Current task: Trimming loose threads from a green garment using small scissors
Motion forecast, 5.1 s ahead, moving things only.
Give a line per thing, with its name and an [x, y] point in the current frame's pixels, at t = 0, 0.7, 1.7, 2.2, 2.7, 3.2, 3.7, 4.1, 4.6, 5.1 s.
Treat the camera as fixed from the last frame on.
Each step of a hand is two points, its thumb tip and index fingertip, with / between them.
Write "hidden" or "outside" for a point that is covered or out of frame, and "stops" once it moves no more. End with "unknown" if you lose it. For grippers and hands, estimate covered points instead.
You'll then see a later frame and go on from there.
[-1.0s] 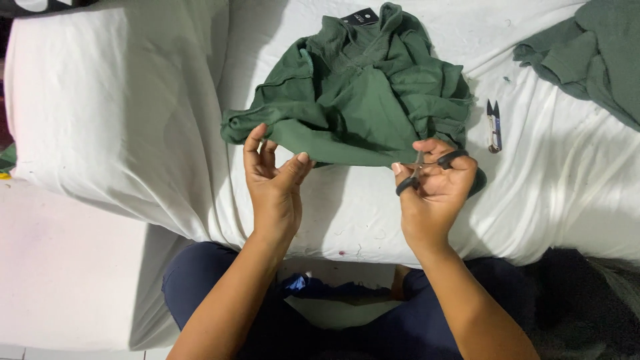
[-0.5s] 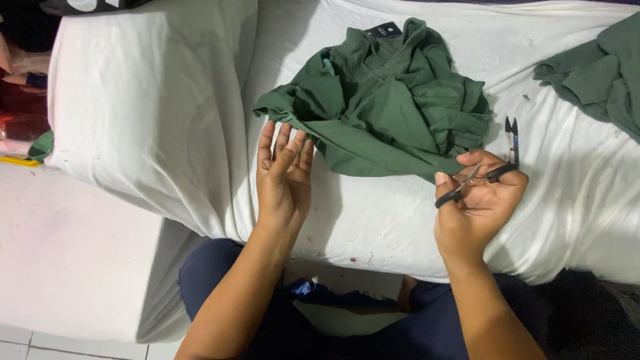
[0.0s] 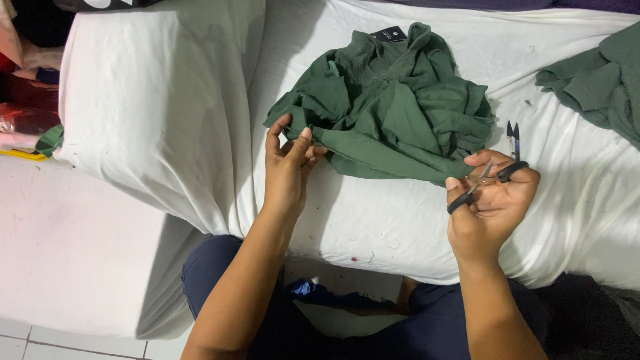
green garment with black tag: [388, 110] [395, 110] [405, 123] [405, 123] [407, 122] [412, 125] stops
small black-handled scissors: [481, 181] [511, 167] [390, 171] [383, 184] [394, 187] [424, 171] [440, 174] [458, 176] [474, 170] [443, 163]
left hand: [307, 132]/[290, 117] [298, 139]/[284, 119] [345, 173]/[327, 167] [343, 171]/[342, 166] [346, 171]/[352, 160] [336, 169]/[341, 146] [357, 169]/[359, 167] [329, 159]/[335, 159] [331, 158]/[336, 151] [331, 156]/[334, 159]
right hand: [451, 178]/[496, 175] [493, 167]/[539, 166] [373, 171]/[396, 162] [365, 180]/[392, 176] [354, 194]/[401, 175] [401, 171]/[429, 161] [413, 169]/[445, 164] [431, 171]/[467, 163] [440, 166]/[472, 159] [418, 175]/[444, 157]

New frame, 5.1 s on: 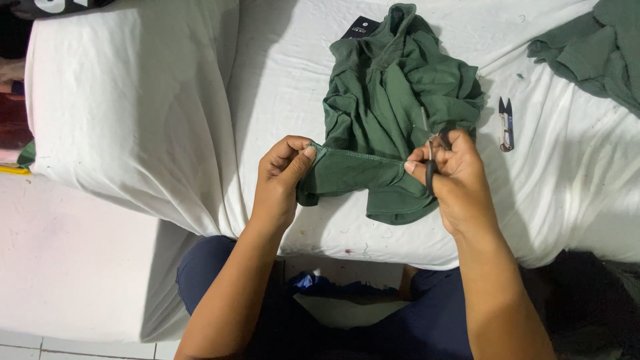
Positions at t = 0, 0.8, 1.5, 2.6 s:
small black-handled scissors: [431, 147] [385, 181] [387, 165] [368, 173]
left hand: [313, 149]/[316, 152] [344, 168]/[341, 156] [352, 176]/[355, 168] [331, 167]/[333, 169]
right hand: [406, 162]/[433, 141] [366, 188]/[390, 170] [373, 179]/[395, 163] [372, 188]/[400, 181]

